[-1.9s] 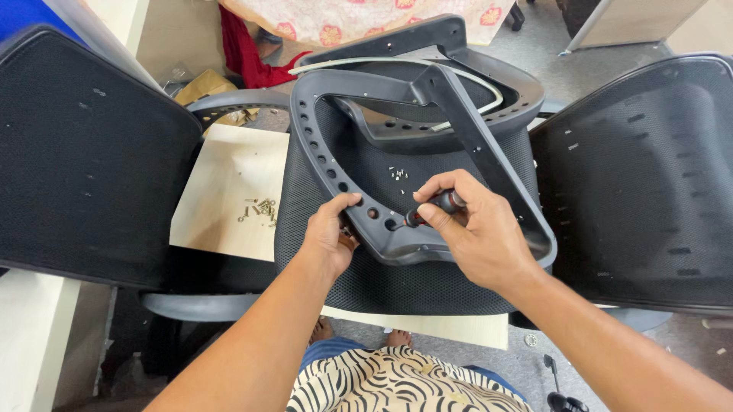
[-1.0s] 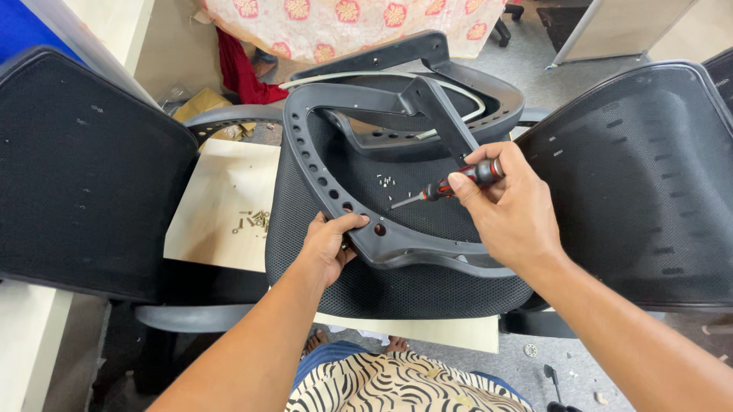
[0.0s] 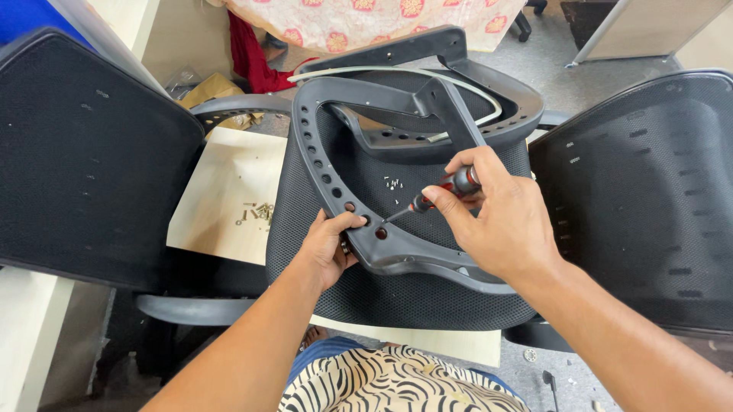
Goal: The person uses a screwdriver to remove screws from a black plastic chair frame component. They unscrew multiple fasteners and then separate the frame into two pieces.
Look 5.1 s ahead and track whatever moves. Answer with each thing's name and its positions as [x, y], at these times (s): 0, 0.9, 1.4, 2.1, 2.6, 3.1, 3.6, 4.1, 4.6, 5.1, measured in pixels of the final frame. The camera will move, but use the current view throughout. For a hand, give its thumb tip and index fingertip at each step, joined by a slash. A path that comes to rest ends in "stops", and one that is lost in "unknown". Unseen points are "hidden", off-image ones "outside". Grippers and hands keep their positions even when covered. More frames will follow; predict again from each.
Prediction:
red and black screwdriver: [433, 197] [417, 185] [401, 180] [428, 190] [431, 194] [419, 192] [412, 184] [407, 181] [419, 182] [412, 168]
right hand: [431, 193]/[455, 171] [421, 166]/[443, 157] [394, 189]/[396, 171] [432, 174]/[449, 164] [439, 180]/[455, 176] [430, 192]/[438, 181] [412, 173]/[417, 155] [403, 158]/[427, 143] [423, 167]/[433, 159] [422, 170]/[413, 144]

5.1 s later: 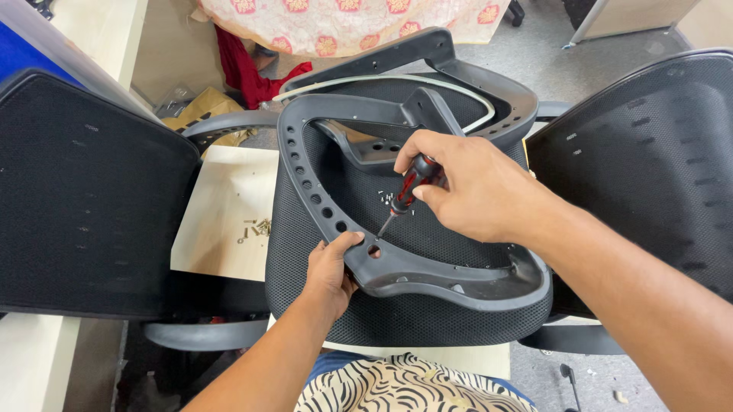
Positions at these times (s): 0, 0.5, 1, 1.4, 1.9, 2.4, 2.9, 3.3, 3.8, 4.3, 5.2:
right hand: [417, 194]/[406, 167] [419, 168]/[432, 136] [436, 184]/[448, 162] [419, 178]/[420, 145] [426, 169]/[418, 138] [435, 166]/[425, 145] [429, 169]/[438, 161] [432, 163]/[424, 142] [427, 167]/[417, 146] [431, 164]/[438, 136] [432, 162]/[429, 141]

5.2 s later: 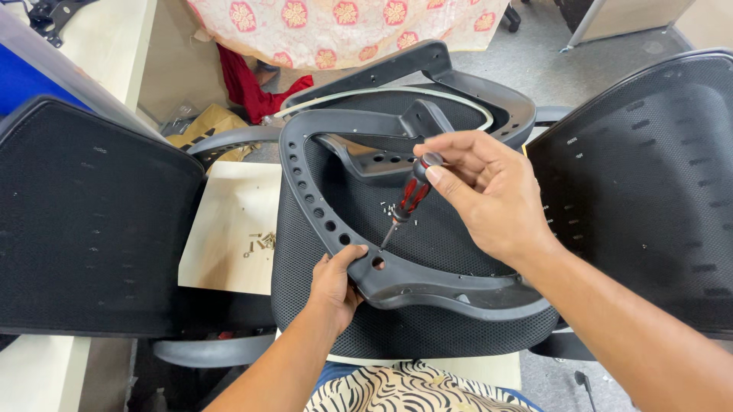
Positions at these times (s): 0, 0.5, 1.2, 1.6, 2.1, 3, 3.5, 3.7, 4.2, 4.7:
red and black screwdriver: [410, 198] [412, 202] [409, 202] [398, 206] [404, 201] [399, 200] [401, 196] [400, 194] [389, 194] [399, 200]
right hand: [433, 172]/[428, 152] [433, 179]/[432, 162] [433, 181]/[427, 156] [416, 180]/[405, 161] [417, 174]/[411, 154] [408, 177]/[401, 158] [415, 172]/[406, 151] [413, 169]/[403, 140] [397, 167]/[386, 144] [416, 184]/[402, 151]

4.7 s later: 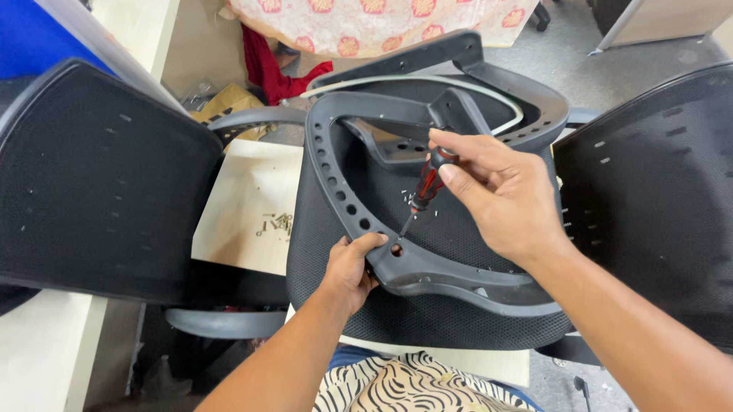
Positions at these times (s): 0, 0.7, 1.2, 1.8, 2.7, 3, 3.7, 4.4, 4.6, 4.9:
red and black screwdriver: [426, 189] [442, 196] [438, 189] [429, 189] [430, 185] [426, 183] [449, 204] [421, 222] stops
right hand: [445, 173]/[434, 140] [462, 165]/[461, 144] [460, 170]/[452, 135] [444, 160]/[437, 134] [455, 146]/[449, 128] [447, 158]/[445, 131] [439, 217]/[428, 183] [418, 238]/[428, 217] [414, 237]/[429, 216] [409, 233]/[422, 209]

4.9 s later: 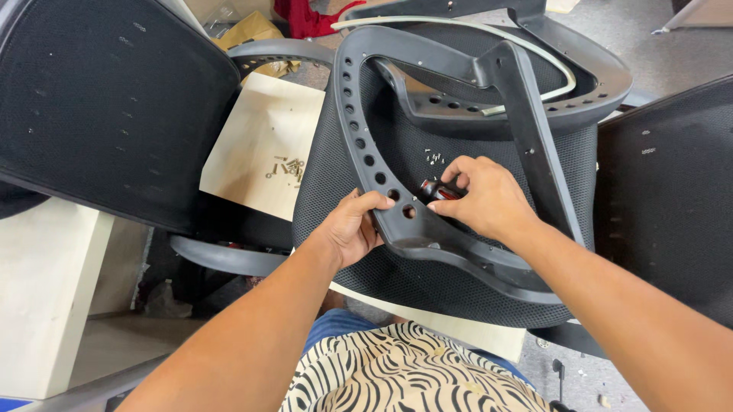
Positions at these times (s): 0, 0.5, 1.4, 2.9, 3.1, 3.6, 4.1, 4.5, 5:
red and black screwdriver: [449, 192] [437, 198] [473, 217] [452, 126] [423, 120] [410, 121] [395, 121] [392, 125] [388, 139]
left hand: [389, 202]/[394, 192] [389, 203]/[396, 191] [391, 207]/[392, 192] [357, 134]/[356, 143] [358, 130]/[352, 144] stops
right hand: [433, 207]/[451, 184] [416, 204]/[425, 201] [460, 171]/[474, 168] [450, 127]/[506, 74] [416, 124]/[456, 71] [401, 128]/[423, 77] [382, 127]/[394, 66] [377, 130]/[390, 71] [379, 146]/[382, 95]

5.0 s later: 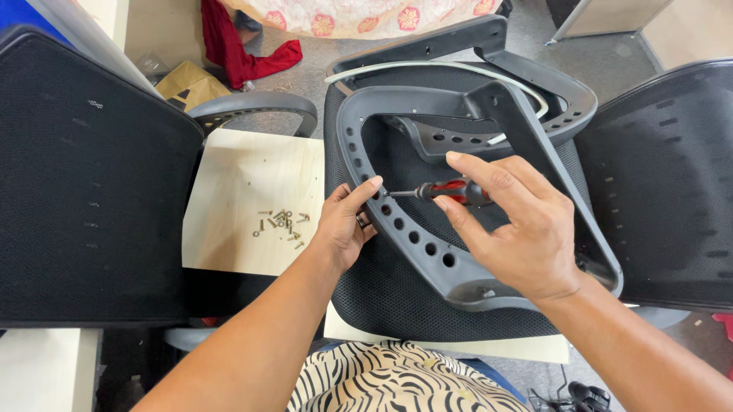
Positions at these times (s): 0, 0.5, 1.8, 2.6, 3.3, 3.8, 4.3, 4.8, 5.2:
red and black screwdriver: [446, 191] [442, 186] [436, 168] [420, 164] [428, 166] [432, 167] [438, 166] [431, 174] [423, 172]
left hand: [377, 180]/[368, 188] [378, 182]/[370, 187] [380, 186]/[372, 189] [380, 190]/[373, 190] [383, 193]/[376, 191] stops
right hand: [443, 201]/[453, 155] [443, 197]/[451, 153] [449, 140]/[466, 138] [435, 166]/[417, 146] [437, 128]/[466, 129] [444, 133]/[470, 126] [450, 147]/[459, 134] [440, 160]/[446, 140] [438, 151]/[458, 143]

